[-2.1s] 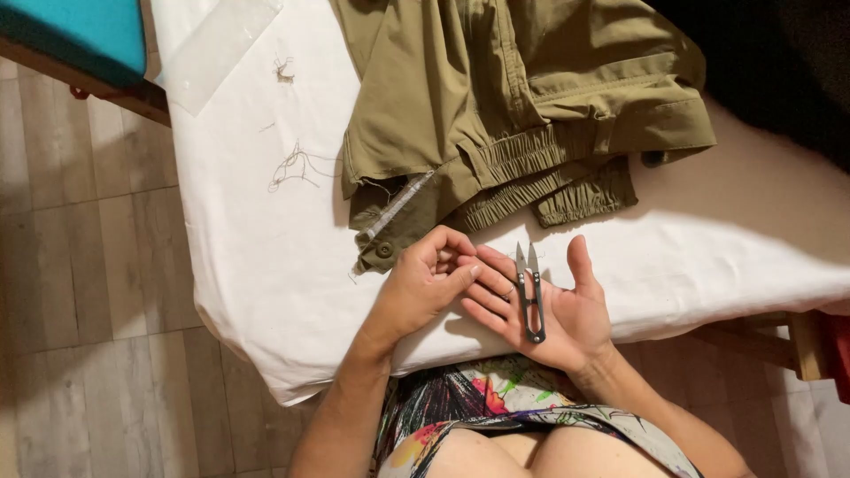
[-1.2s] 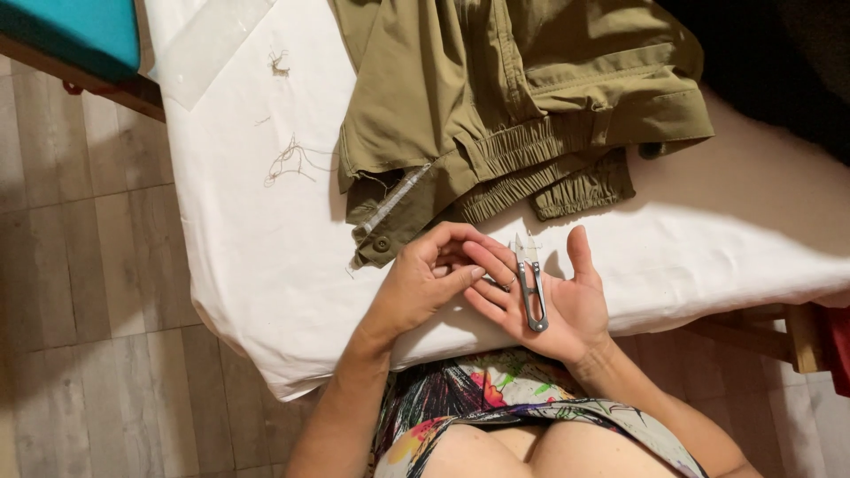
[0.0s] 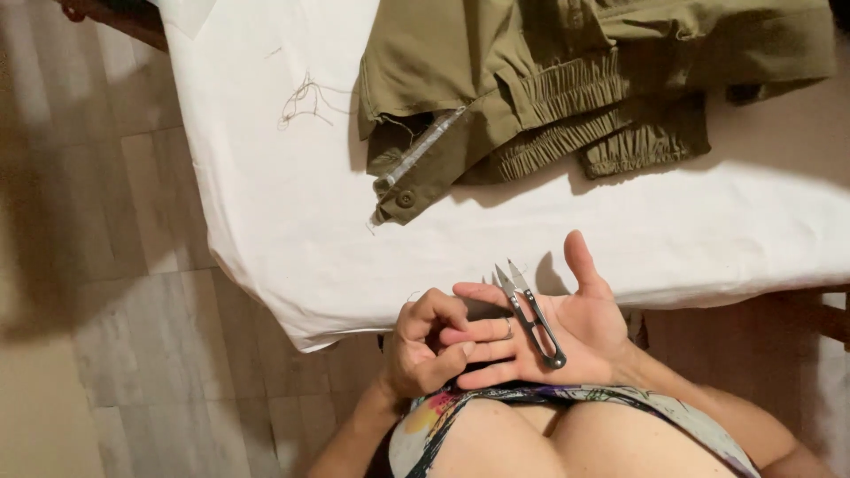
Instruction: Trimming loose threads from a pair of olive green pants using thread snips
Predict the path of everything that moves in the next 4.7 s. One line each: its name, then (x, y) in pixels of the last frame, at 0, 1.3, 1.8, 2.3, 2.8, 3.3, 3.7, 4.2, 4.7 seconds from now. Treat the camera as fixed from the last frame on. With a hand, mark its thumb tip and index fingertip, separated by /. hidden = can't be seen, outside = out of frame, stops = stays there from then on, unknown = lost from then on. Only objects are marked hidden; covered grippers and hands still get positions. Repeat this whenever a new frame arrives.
left hand: (468, 343)/(455, 332) (455, 345)/(453, 338) (462, 346)/(454, 339) (461, 344)/(454, 340) (462, 345)/(455, 341) (462, 343)/(454, 342) (464, 346)/(455, 343) (468, 347)/(458, 343) (451, 313)/(472, 307)
right hand: (576, 230)/(456, 291) (570, 231)/(452, 296) (572, 231)/(454, 296) (569, 234)/(453, 295) (564, 236)/(452, 297) (564, 238)/(453, 296) (562, 239)/(454, 295) (566, 238)/(456, 296) (581, 229)/(469, 270)

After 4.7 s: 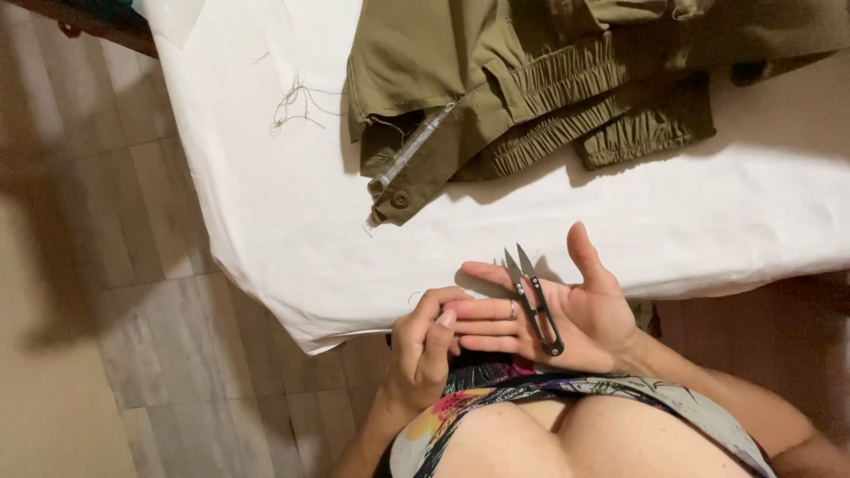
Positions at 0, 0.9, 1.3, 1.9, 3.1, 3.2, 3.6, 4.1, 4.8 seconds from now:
left hand: (446, 314)/(470, 306) (458, 310)/(467, 310) (459, 309)/(467, 314) (462, 305)/(468, 316) (480, 302)/(504, 312) (480, 307)/(508, 305) (491, 302)/(492, 319) (483, 294)/(484, 310) (488, 293)/(486, 307)
right hand: (575, 223)/(461, 270) (577, 222)/(458, 271) (583, 219)/(461, 270) (583, 215)/(461, 272) (498, 314)/(468, 299) (500, 316)/(467, 294) (498, 313)/(465, 288) (499, 306)/(470, 286) (490, 302)/(466, 281)

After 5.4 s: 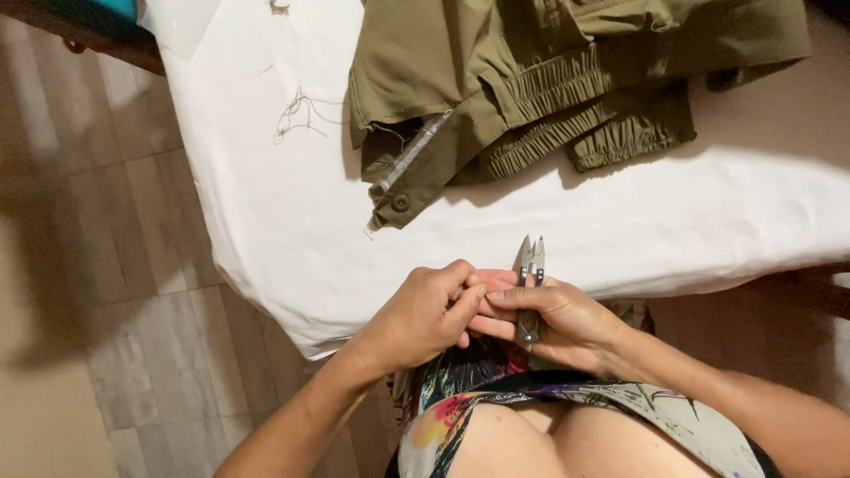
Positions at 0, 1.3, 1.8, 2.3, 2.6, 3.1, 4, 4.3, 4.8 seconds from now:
black metal thread snips: (530, 288) (528, 289) (528, 291) (533, 293) (535, 294) (534, 295) (547, 283) (587, 235) (577, 95)
olive green pants: (538, 72) (538, 72) (538, 72) (538, 72) (538, 72) (538, 72) (538, 72) (538, 72) outside
left hand: (488, 285)/(486, 300) (482, 286)/(473, 307) (484, 289)/(482, 311) (474, 295)/(498, 283) (473, 292)/(497, 299) (472, 293)/(493, 297) (484, 299)/(486, 305) (457, 258)/(461, 258) (487, 129)/(430, 136)
right hand: (482, 297)/(459, 279) (484, 297)/(467, 279) (485, 301)/(462, 282) (506, 275)/(469, 286) (511, 272)/(464, 285) (513, 279)/(467, 281) (529, 259)/(475, 257) (564, 223)/(520, 232) (563, 81)/(523, 98)

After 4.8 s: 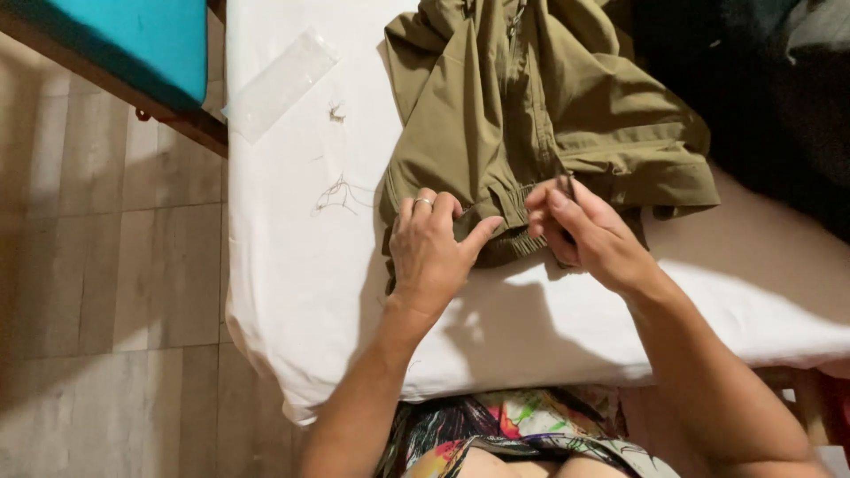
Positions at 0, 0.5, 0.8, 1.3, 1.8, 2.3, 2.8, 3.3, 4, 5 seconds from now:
black metal thread snips: (566, 206) (534, 189) (522, 213) (521, 213) (521, 213) (542, 169) (517, 213) (517, 212) (623, 157) (510, 246)
olive green pants: (525, 133) (533, 115) stops
left hand: (499, 222)/(453, 221) (498, 219)/(465, 223) (493, 222)/(472, 223) (491, 223)/(476, 223) (492, 223)/(475, 223) (493, 225)/(471, 224) (488, 230)/(473, 226) (488, 230)/(472, 228) (490, 233)/(480, 225) (469, 191)/(465, 217)
right hand: (557, 195)/(526, 203) (530, 182)/(524, 216) (510, 209)/(518, 239) (508, 208)/(519, 239) (509, 208)/(518, 237) (542, 164)/(530, 202) (508, 212)/(519, 237) (504, 209)/(522, 239) (651, 127)/(618, 124) (488, 237)/(490, 241)

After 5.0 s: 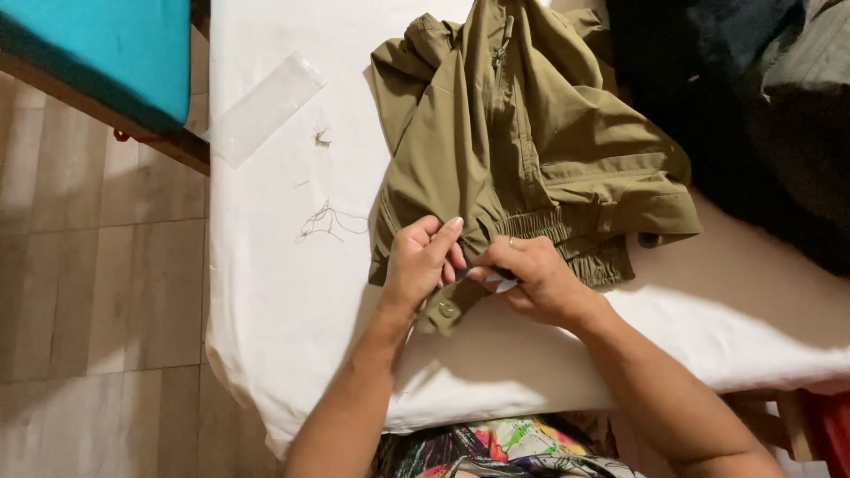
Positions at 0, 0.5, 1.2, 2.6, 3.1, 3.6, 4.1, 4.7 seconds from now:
black metal thread snips: (502, 280) (564, 235) (634, 298) (475, 164) (510, 198) (547, 235) (546, 239) (541, 241)
olive green pants: (518, 157) (515, 156) (516, 165) (506, 158) (532, 172) (518, 163) stops
left hand: (460, 221)/(456, 247) (438, 210)/(435, 235) (388, 228)/(395, 211) (454, 166)/(457, 166) (495, 217)/(497, 211) (506, 211)/(507, 196) (504, 213)/(507, 200) (502, 216)/(508, 205)
right hand: (479, 271)/(482, 274) (517, 233)/(517, 215) (599, 306)/(604, 309) (484, 153)/(471, 175) (557, 178)/(539, 194) (531, 204)/(523, 240) (528, 211)/(526, 243) (525, 214)/(523, 245)

